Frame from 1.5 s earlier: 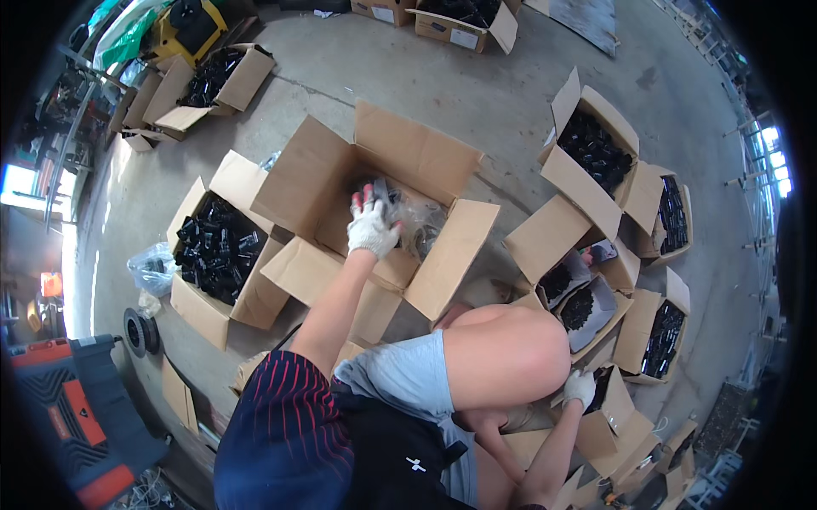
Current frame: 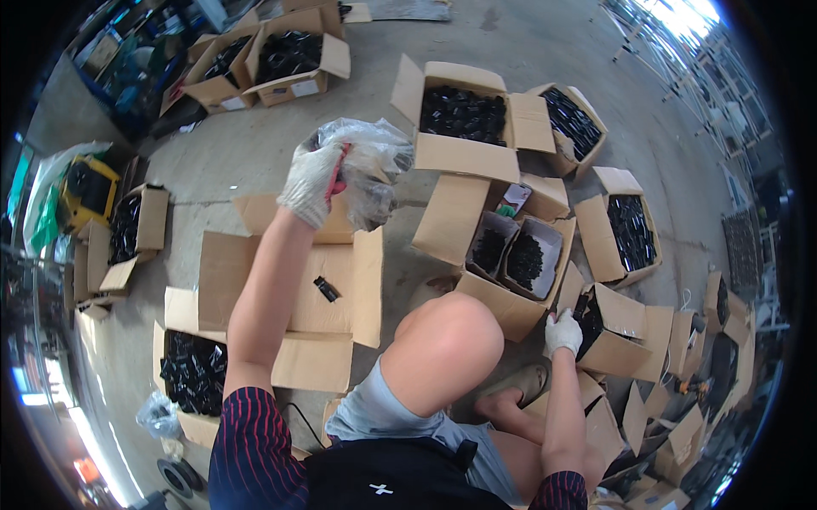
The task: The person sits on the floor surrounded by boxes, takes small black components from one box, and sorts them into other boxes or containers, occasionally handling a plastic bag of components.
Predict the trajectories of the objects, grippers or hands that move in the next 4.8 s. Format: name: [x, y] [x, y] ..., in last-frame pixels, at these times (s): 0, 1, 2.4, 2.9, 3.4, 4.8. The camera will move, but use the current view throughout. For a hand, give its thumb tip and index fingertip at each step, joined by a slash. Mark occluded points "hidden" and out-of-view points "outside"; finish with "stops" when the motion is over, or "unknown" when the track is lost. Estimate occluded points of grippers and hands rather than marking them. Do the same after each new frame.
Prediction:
clear plastic bag: [368, 168] [400, 222] stops
black metal clamp half: [327, 289] hidden [293, 217] [511, 286] [496, 300] [497, 296]
black metal clamp half: hidden hidden [632, 344] [511, 322] [516, 290] [510, 282]
left hand: [344, 142]/[346, 136] [424, 213]/[393, 191] [288, 194]/[288, 218] [517, 301]/[536, 286] [516, 292]/[517, 280] [501, 301]/[505, 268]
right hand: [553, 315]/[569, 313] [581, 374]/[588, 377] [628, 339]/[622, 335] [537, 304]/[517, 307] [527, 285]/[521, 286] [507, 291]/[516, 270]

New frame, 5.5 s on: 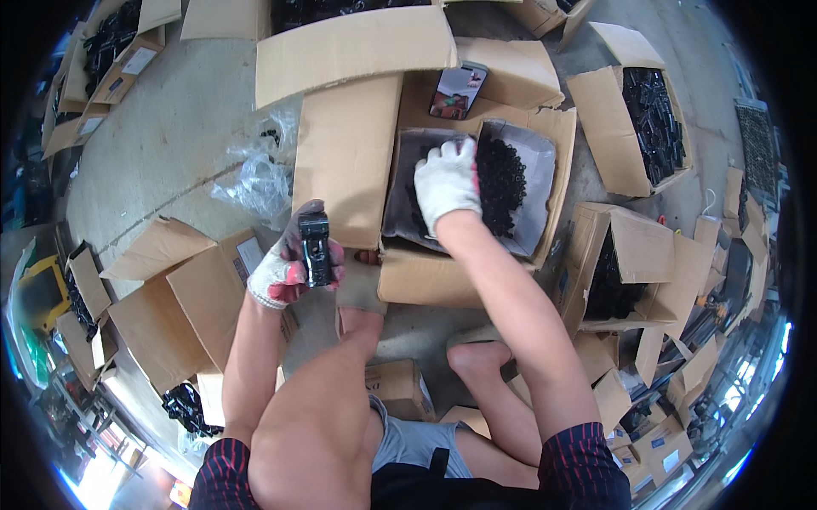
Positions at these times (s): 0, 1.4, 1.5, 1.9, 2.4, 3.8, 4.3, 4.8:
black metal clamp half: [315, 247] [451, 228] [450, 228] [455, 230] [460, 241] [434, 203] [421, 172] [303, 123]
black metal clamp half: [318, 245] [460, 227] [459, 227] [465, 229] [472, 239] [438, 203] [381, 167] [307, 125]
left hand: [299, 276]/[316, 206] [449, 266]/[460, 197] [450, 267]/[462, 197] [458, 271]/[464, 198] [452, 269]/[478, 207] [432, 211]/[432, 203] [413, 174]/[417, 182] [281, 115]/[323, 138]
right hand: [432, 173]/[432, 166] [467, 240]/[464, 226] [467, 240]/[465, 226] [475, 250]/[482, 234] [479, 247]/[473, 239] [493, 194]/[497, 183] [469, 226]/[445, 196] [337, 346]/[338, 263]

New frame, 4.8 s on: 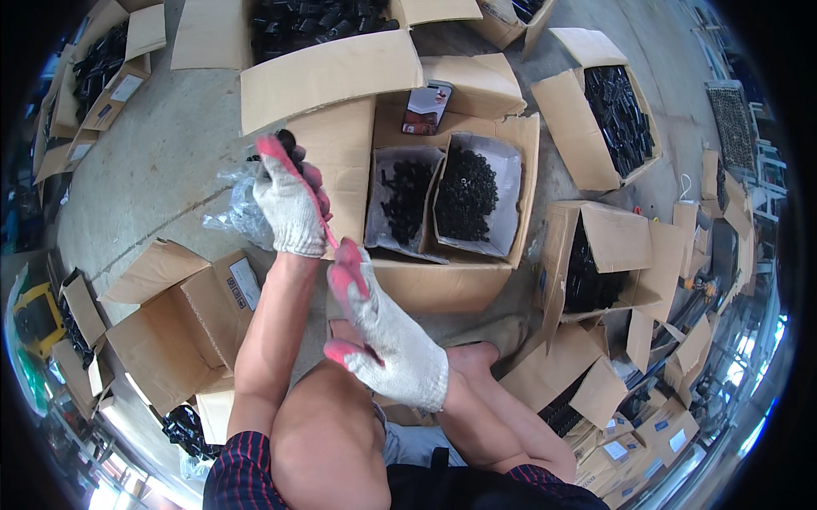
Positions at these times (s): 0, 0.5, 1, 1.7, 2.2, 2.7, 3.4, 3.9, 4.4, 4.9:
black metal clamp half: [288, 148] [370, 222] [324, 198] [267, 208] [407, 253] [411, 190] [422, 211] [417, 212] [419, 212] [438, 213]
black metal clamp half: [292, 149] [374, 222] [329, 196] [271, 207] [411, 253] [414, 189] [428, 211] [423, 211] [425, 211] [445, 211]
white and pink work glove: hidden hidden hidden [341, 212] [410, 359] [416, 341] stops
left hand: [269, 141]/[307, 161] [402, 233]/[396, 234] [358, 206]/[350, 203] [315, 215]/[311, 216] [421, 280]/[416, 257] [412, 214]/[406, 194] [412, 235]/[406, 214] [415, 235]/[406, 212] [417, 233]/[408, 213] [436, 232]/[426, 210]
right hand: [330, 347]/[328, 268] [410, 264]/[417, 233] [369, 306]/[373, 243] [493, 403]/[493, 330] [438, 349]/[443, 337] [449, 216]/[451, 207] [435, 232]/[439, 221] [437, 227]/[439, 217] [439, 226]/[440, 219] [455, 214]/[455, 217]

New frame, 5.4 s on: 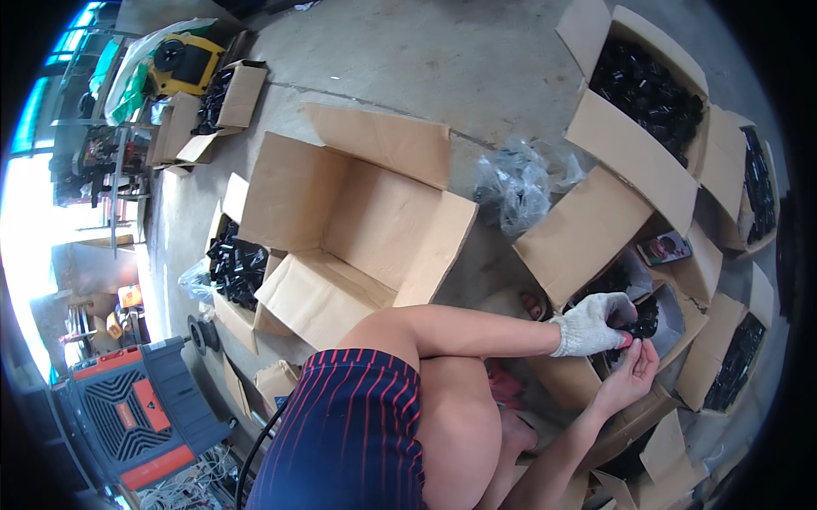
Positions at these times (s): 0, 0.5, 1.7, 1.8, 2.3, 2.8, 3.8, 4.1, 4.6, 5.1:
black metal clamp half: [634, 326] [624, 330] [618, 323] [617, 323] [628, 336] [384, 437] [388, 251] stops
black metal clamp half: [641, 328] [630, 333] [624, 327] [624, 327] [632, 342] [440, 337] [379, 235] hidden hidden hidden
left hand: [624, 339]/[627, 318] [620, 340]/[625, 318] [612, 337]/[618, 315] [612, 337]/[618, 317] [618, 350]/[628, 336] [383, 276]/[477, 257] [356, 203]/[351, 197] [541, 347]/[572, 330] [564, 327]/[581, 321] [579, 378]/[602, 361]
right hand: [637, 343]/[641, 338] [632, 343]/[634, 337] [624, 337]/[622, 341] [628, 339]/[625, 344] [629, 410]/[607, 407] [605, 464]/[588, 450] [610, 466]/[610, 465] [592, 462]/[596, 461] [596, 457]/[600, 453] [598, 449]/[600, 451]

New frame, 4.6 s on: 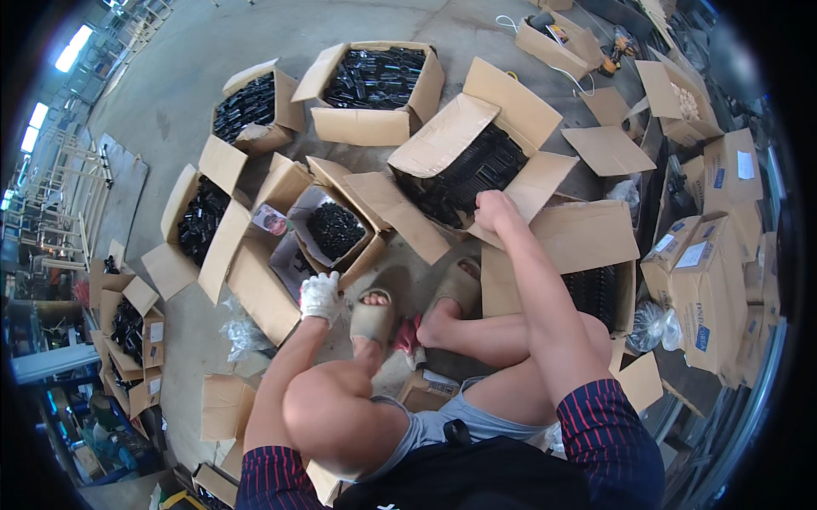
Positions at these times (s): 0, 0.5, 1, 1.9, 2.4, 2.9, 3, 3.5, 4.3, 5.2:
black metal clamp half: hidden hidden hidden [303, 256] [317, 265] [316, 271] [315, 273] [269, 302] [276, 277] [298, 264]
black metal clamp half: hidden hidden hidden [327, 251] [309, 254] [317, 267] [316, 268] [271, 300] [279, 274] [301, 261]
left hand: [338, 295]/[331, 281] [346, 287]/[331, 270] [371, 258]/[358, 216] [299, 262]/[313, 250] [324, 274]/[315, 256] [329, 285]/[312, 257] [327, 288]/[312, 262] [265, 308]/[261, 296] [275, 283]/[272, 264] [303, 272]/[294, 248]
right hand: [478, 212]/[479, 206] [475, 211]/[480, 205] [380, 243]/[373, 235] [325, 259]/[326, 239] [309, 260]/[309, 240] [312, 270]/[318, 254] [312, 272]/[318, 259] [295, 270]/[294, 265] [305, 270]/[300, 265] [312, 259]/[313, 256]

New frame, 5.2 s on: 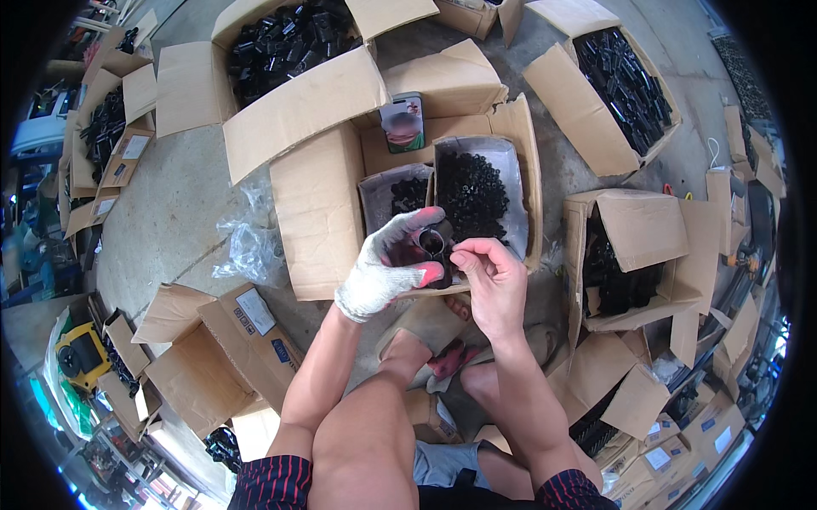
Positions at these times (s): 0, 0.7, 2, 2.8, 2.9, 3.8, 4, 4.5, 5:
black metal clamp half: [431, 249] [438, 248] [429, 222] [430, 215] [430, 216] [430, 215] [430, 215] [430, 218] [437, 219]
black metal clamp half: [439, 249] [445, 244] [435, 221] [436, 212] [436, 213] [437, 212] [438, 212] [438, 215] [444, 215]
left hand: [438, 275]/[432, 211] [435, 270]/[439, 214] [430, 243]/[418, 215] [436, 239]/[416, 210] [437, 239]/[417, 210] [438, 240]/[418, 210] [439, 240]/[420, 208] [441, 241]/[421, 209] [444, 245]/[427, 212]
right hand: [454, 253]/[456, 248] [441, 245]/[438, 242] [446, 232]/[449, 219] [445, 229]/[450, 221] [445, 228]/[451, 222] [447, 227]/[452, 219] [448, 227]/[452, 220] [448, 225]/[452, 221] [450, 222]/[458, 228]

